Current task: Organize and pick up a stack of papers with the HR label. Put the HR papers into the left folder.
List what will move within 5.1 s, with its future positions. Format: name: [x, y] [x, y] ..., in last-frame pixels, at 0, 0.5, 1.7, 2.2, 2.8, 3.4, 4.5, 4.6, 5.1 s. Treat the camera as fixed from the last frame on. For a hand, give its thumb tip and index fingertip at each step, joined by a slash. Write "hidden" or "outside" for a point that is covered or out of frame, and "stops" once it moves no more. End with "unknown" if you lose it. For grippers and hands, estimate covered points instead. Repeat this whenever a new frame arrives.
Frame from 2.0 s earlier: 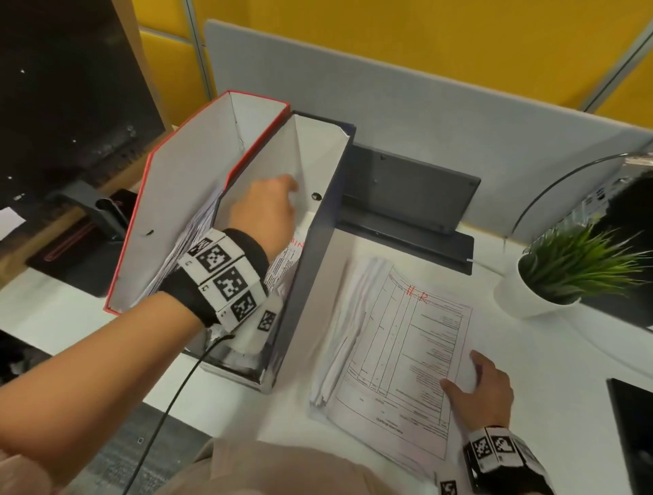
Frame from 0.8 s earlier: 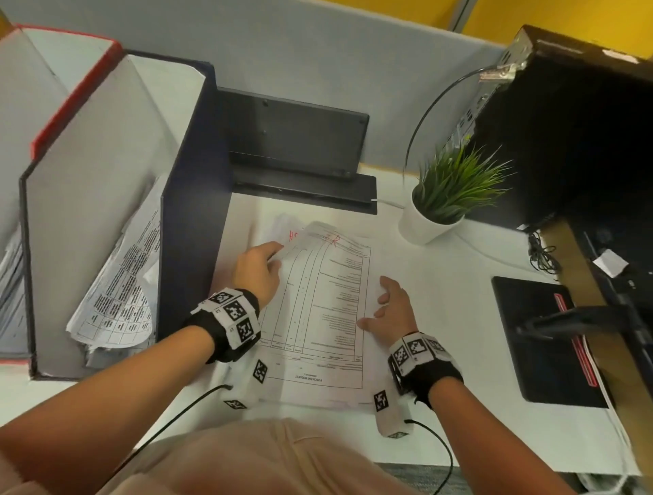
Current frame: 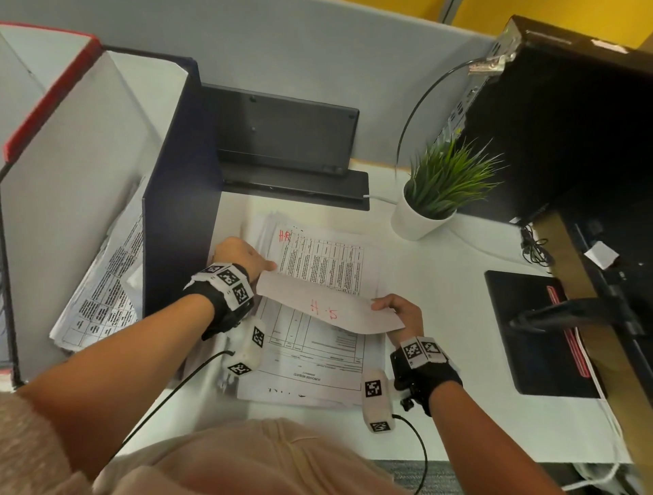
HR-labelled ruled form stack: [320, 327] [321, 324] [326, 322] [324, 320] [326, 325] [326, 320] [365, 211] [358, 226] [344, 227]
left hand: [275, 264]/[260, 266] [265, 246]/[269, 249] [266, 262]/[265, 265] [278, 248]/[288, 246] [284, 249]/[280, 254] [274, 256]/[292, 254] [301, 210]/[300, 179] [298, 222]/[293, 193] [290, 243]/[289, 237]
right hand: [377, 313]/[375, 308] [382, 311]/[384, 309] [378, 313]/[380, 310] [368, 302]/[384, 303] [381, 312]/[388, 314] [370, 305]/[391, 299] [411, 222]/[432, 204] [397, 230]/[419, 212] [365, 257]/[381, 242]

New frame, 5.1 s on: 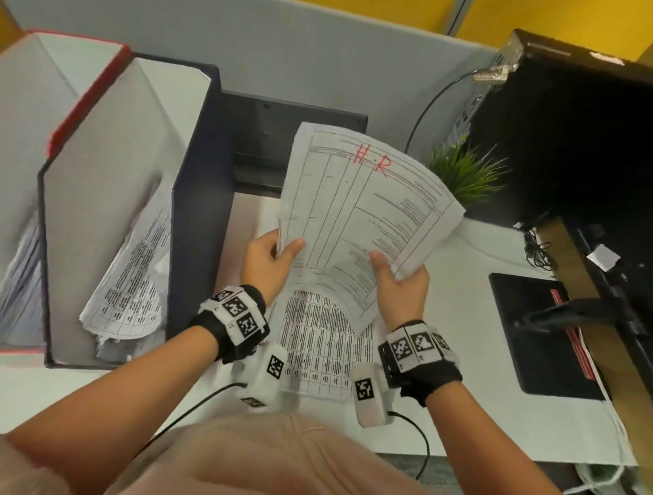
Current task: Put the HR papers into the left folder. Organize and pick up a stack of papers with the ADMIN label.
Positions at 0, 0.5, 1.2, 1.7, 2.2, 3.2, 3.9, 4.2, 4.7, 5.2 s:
HR-labelled ruled form stack: [355, 223] [207, 104] outside [31, 229] [19, 283] stops
ADMIN-labelled paper stack: [321, 332] [321, 332] [321, 332] [321, 332] [321, 332] [319, 312] [325, 321] [325, 321] [331, 307] [322, 328]
left hand: [302, 238]/[301, 233] [148, 121]/[141, 146] outside [35, 236]/[24, 217] [198, 123]/[213, 112] [275, 255]/[280, 244] [278, 260]/[274, 268] [266, 267]/[274, 270] [281, 254]/[290, 253] [288, 261]/[274, 268]
right hand: [374, 253]/[389, 239] [373, 235]/[382, 222] [351, 316]/[369, 290] [351, 320]/[370, 291] [351, 316]/[366, 288] [355, 315]/[385, 275] [378, 315]/[382, 308] [380, 315]/[382, 306] [373, 301]/[399, 279] [385, 316]/[391, 315]

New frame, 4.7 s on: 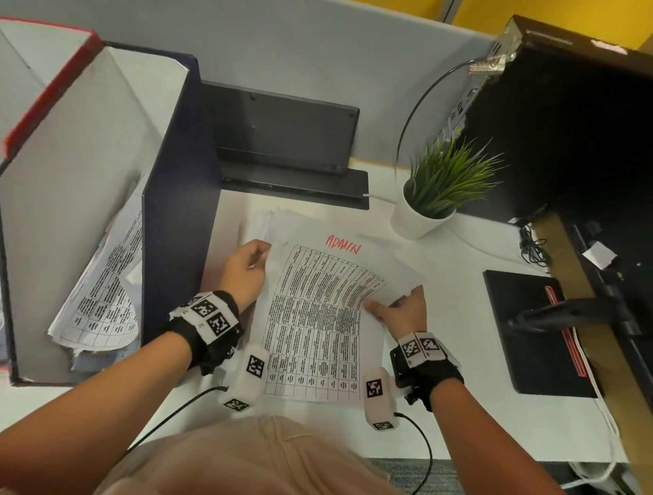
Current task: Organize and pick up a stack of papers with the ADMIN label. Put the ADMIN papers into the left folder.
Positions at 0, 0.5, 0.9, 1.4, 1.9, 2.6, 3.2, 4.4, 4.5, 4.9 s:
ADMIN-labelled paper stack: [321, 311] [312, 332] [313, 330] [318, 320] [318, 331] [320, 324] [321, 326] [335, 236] [333, 230] [309, 157]
left hand: [269, 256]/[278, 255] [277, 263]/[263, 270] [285, 270]/[266, 269] [269, 260]/[275, 261] [262, 255]/[268, 264] [262, 256]/[266, 247] [258, 256]/[264, 258] [286, 247]/[284, 227] [284, 254]/[283, 241] [231, 175]/[219, 192]
right hand: [366, 303]/[392, 279] [378, 318]/[383, 319] [377, 317]/[380, 319] [369, 305]/[387, 303] [382, 316]/[395, 318] [386, 304]/[383, 303] [372, 309]/[380, 309] [354, 258]/[373, 241] [350, 264]/[370, 250] [365, 213]/[384, 195]

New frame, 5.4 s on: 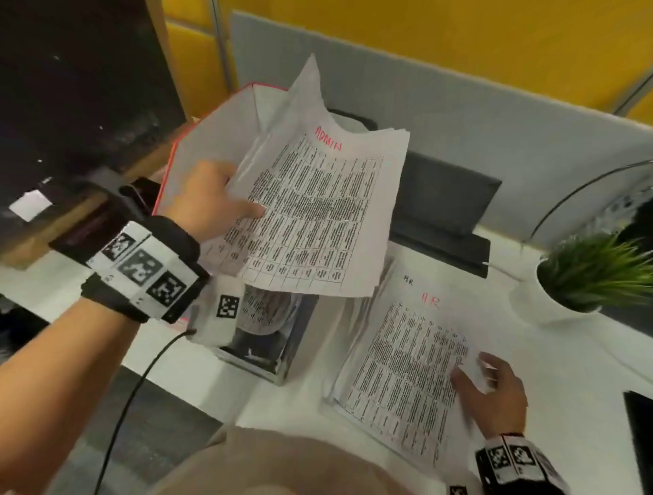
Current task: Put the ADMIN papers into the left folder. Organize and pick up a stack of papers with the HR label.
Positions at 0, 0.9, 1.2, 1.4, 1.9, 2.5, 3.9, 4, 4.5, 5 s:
ADMIN-labelled paper stack: [311, 204] [290, 262] [275, 279] stops
paper stack with black and red HR labels: [406, 369] [406, 369] [406, 369] [406, 369] [406, 369] [424, 365] [426, 370] [426, 370] [436, 372] [427, 379]
left hand: [266, 206]/[255, 187] [266, 292]/[285, 261] [335, 199]/[351, 181] [416, 206]/[434, 199] [384, 310]/[368, 318] [383, 300]/[391, 292] [391, 302]/[393, 299] [394, 302]/[397, 292] [387, 282]/[395, 291] [366, 305]/[363, 311]
right hand: [452, 371]/[476, 356] [442, 384]/[468, 364] [440, 382]/[471, 360] [436, 379]/[484, 358] [435, 376]/[481, 357] [443, 374]/[482, 347] [464, 377]/[489, 386] [463, 376]/[490, 377] [463, 364]/[474, 372] [475, 383]/[485, 377]

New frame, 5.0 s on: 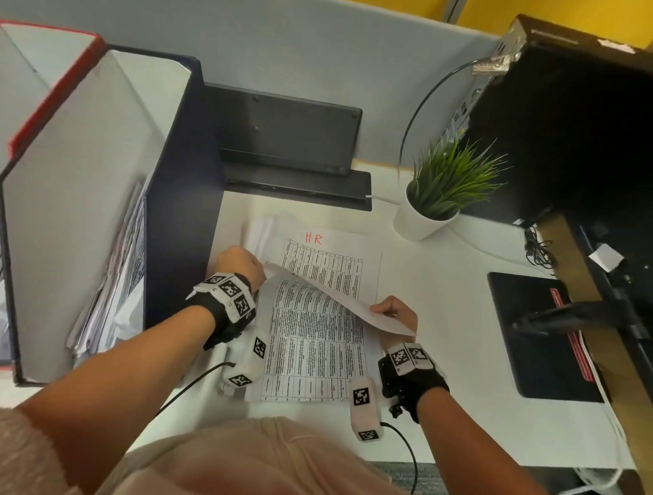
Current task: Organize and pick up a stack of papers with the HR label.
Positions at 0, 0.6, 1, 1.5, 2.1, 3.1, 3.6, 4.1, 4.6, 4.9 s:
left hand: [254, 272]/[254, 279] [261, 265]/[269, 266] [253, 247]/[269, 261] [269, 272]/[259, 277] [266, 270]/[263, 275] [257, 260]/[265, 252] [280, 251]/[252, 266] [268, 246]/[275, 240] [261, 256]/[272, 255] [284, 267]/[267, 273]
right hand: [372, 311]/[376, 304] [369, 305]/[387, 302] [376, 311]/[382, 314] [379, 312]/[385, 312] [386, 306]/[386, 299] [385, 312]/[389, 312] [383, 315]/[382, 306] [388, 314]/[396, 312] [382, 314]/[388, 314] [381, 311]/[390, 315]

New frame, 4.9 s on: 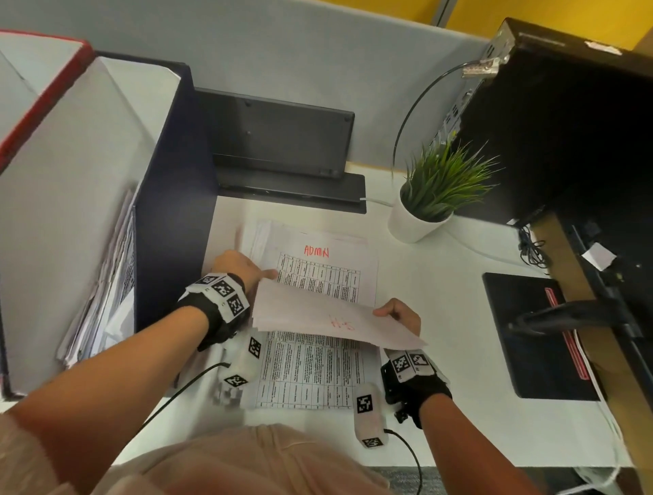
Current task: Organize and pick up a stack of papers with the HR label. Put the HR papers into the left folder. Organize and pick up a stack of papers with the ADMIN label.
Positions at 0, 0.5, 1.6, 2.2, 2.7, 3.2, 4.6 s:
paper stack with black and red HR labels: [318, 332] [342, 280] [320, 198] outside outside outside outside
left hand: [279, 272]/[262, 279] [312, 243]/[298, 225] [271, 222]/[267, 236] outside outside outside [271, 286]/[256, 290]
right hand: [377, 314]/[385, 319] [379, 253]/[391, 252] [360, 230]/[380, 214] [344, 288]/[354, 275] [348, 310]/[361, 293] [349, 311]/[361, 294] [332, 327]/[347, 293]

